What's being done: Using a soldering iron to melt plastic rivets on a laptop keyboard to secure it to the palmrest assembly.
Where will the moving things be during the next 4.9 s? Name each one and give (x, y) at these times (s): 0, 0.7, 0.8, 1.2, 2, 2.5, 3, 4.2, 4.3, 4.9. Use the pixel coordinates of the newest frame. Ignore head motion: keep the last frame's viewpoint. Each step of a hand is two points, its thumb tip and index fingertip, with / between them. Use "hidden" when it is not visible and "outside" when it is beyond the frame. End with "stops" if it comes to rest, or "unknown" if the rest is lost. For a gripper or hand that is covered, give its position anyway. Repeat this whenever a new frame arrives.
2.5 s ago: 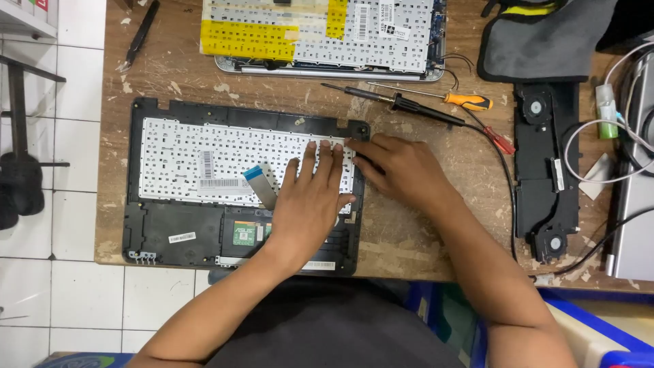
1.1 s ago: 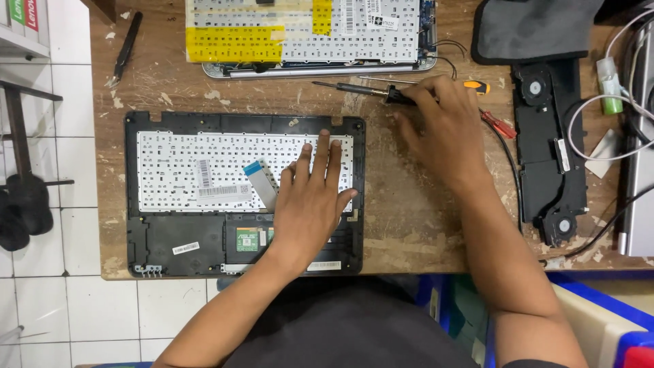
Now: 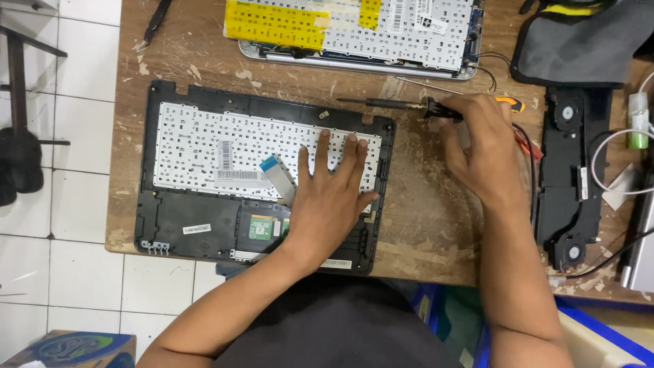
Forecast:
black-handled soldering iron: (426, 107) (425, 115) (425, 115) (429, 115) (428, 117) (427, 118) (425, 118) stops
right hand: (442, 120)/(442, 104) (449, 118)/(439, 108) (455, 117)/(440, 107) (448, 118)/(439, 114) (455, 123)/(437, 113) (442, 123)/(437, 114) (441, 122)/(437, 118) (433, 121)/(431, 118) stops

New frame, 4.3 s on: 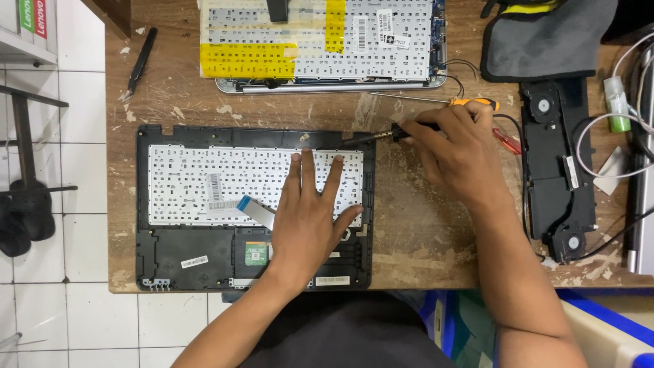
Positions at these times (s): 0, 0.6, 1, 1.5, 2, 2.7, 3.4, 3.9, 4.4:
black-handled soldering iron: (394, 132) (394, 134) (393, 136) (393, 137) (399, 136) (409, 129) (398, 135) stops
right hand: (409, 132)/(405, 130) (412, 133)/(406, 132) (410, 134)/(408, 134) (412, 132)/(406, 133) (422, 132)/(414, 132) (430, 131)/(423, 124) (418, 133)/(412, 129) (411, 134)/(407, 131) (411, 134)/(408, 132)

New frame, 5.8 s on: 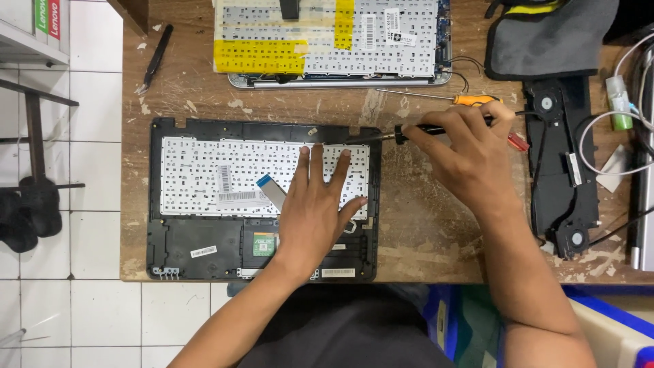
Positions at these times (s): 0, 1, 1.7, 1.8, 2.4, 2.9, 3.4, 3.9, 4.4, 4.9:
black-handled soldering iron: (398, 134) (444, 145) (407, 182) (405, 184) (381, 187) (374, 187) (377, 201) (365, 193) (395, 194) (443, 210)
left hand: (368, 197)/(345, 155) (371, 204)/(348, 156) (385, 229)/(384, 201) (384, 225)/(385, 201) (392, 213)/(394, 204) (386, 202)/(391, 215) (384, 217)/(397, 212) (375, 204)/(394, 200) (392, 210)/(413, 207) (439, 223)/(445, 229)
right hand: (434, 122)/(410, 132) (445, 156)/(451, 141) (411, 204)/(415, 184) (409, 208)/(414, 187) (387, 216)/(390, 195) (378, 221)/(387, 215) (373, 229)/(393, 229) (370, 226)/(380, 225) (510, 172)/(512, 171) (610, 177)/(622, 191)

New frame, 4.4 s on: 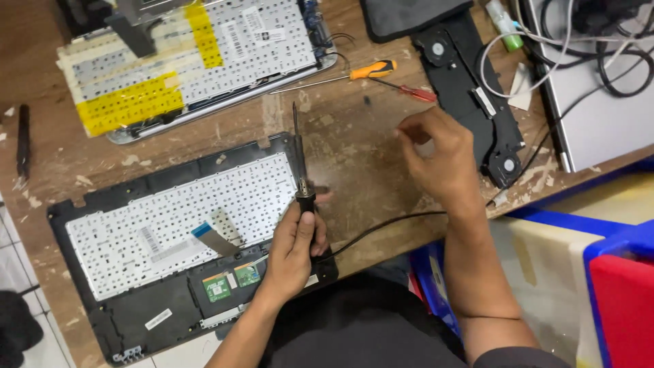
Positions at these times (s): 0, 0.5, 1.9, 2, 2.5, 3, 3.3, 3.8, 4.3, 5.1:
black-handled soldering iron: (305, 194) (354, 191) (407, 144) (410, 141) (412, 142) (427, 140) (425, 140) (400, 151) (332, 202) (306, 219)
small rectangular sandpaper card: (521, 87) (521, 87) (494, 80) (497, 78) (496, 82) (499, 93) (499, 94) (524, 114) (398, 127) (343, 123)
left hand: (304, 211)/(329, 198) (352, 206)/(366, 207) (397, 154)/(411, 159) (400, 151)/(414, 156) (403, 152)/(417, 158) (418, 151)/(429, 158) (416, 151)/(427, 158) (396, 164)/(410, 172) (332, 218)/(345, 221) (306, 236)/(320, 244)
right hand: (401, 129)/(402, 128) (504, 92)/(520, 100) (488, 93)/(509, 102) (488, 94)/(506, 104) (491, 102)/(507, 98) (494, 109)/(516, 107) (490, 110)/(519, 107) (525, 117)/(520, 121) (406, 133)/(406, 134) (348, 129)/(355, 133)

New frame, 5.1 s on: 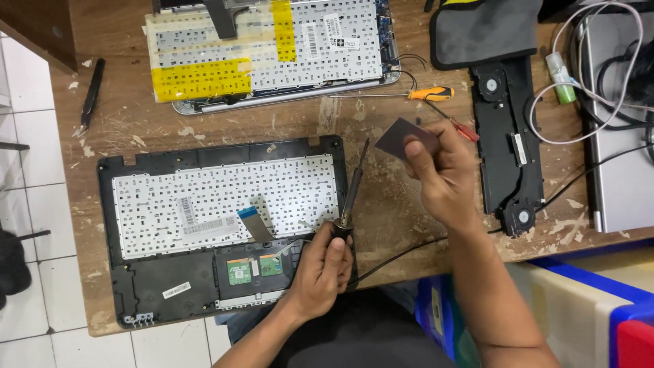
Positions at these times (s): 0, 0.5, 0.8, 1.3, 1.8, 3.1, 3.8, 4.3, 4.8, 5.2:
small rectangular sandpaper card: (405, 141) (387, 134) (386, 141) (397, 137) (390, 139) (388, 118) (396, 117) (385, 132) (403, 118) (410, 119)
left hand: (341, 241)/(348, 252) (334, 234)/(343, 257) (335, 237)/(343, 262) (326, 227)/(339, 257) (326, 227)/(336, 262) (341, 232)/(343, 254) (348, 230)/(350, 247) (353, 232)/(353, 244) (357, 235)/(351, 243) (354, 239)/(348, 251)
right hand: (411, 148)/(415, 153) (391, 140)/(389, 137) (390, 144)/(388, 145) (403, 139)/(401, 141) (393, 142)/(392, 144) (392, 120)/(389, 129) (398, 115)/(393, 120) (384, 132)/(383, 129) (403, 115)/(404, 119) (411, 120)/(412, 122)

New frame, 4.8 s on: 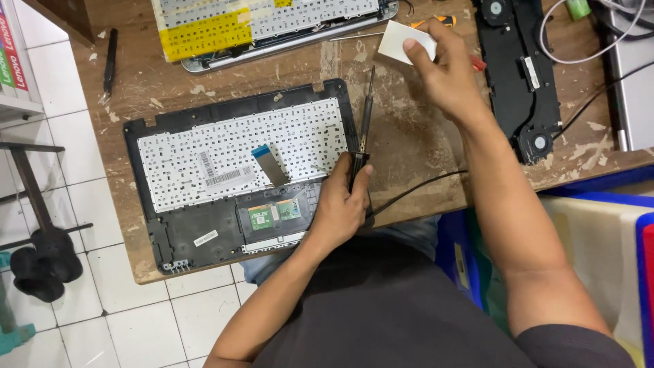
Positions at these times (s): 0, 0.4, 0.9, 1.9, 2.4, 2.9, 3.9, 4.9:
small rectangular sandpaper card: (407, 44) (413, 43) (406, 41) (402, 47) (405, 47) (429, 58) (440, 91) (487, 100)
left hand: (369, 165)/(365, 176) (367, 169)/(362, 184) (346, 159)/(367, 184) (339, 156)/(355, 185) (336, 154)/(352, 184) (353, 169)/(369, 190) (372, 168)/(379, 174) (386, 173)/(383, 178)
right hand: (406, 40)/(407, 46) (414, 42)/(416, 48) (408, 41)/(408, 49) (403, 48)/(402, 48) (413, 45)/(408, 49) (438, 57)/(431, 58) (443, 75)/(440, 84) (459, 94)/(473, 93)

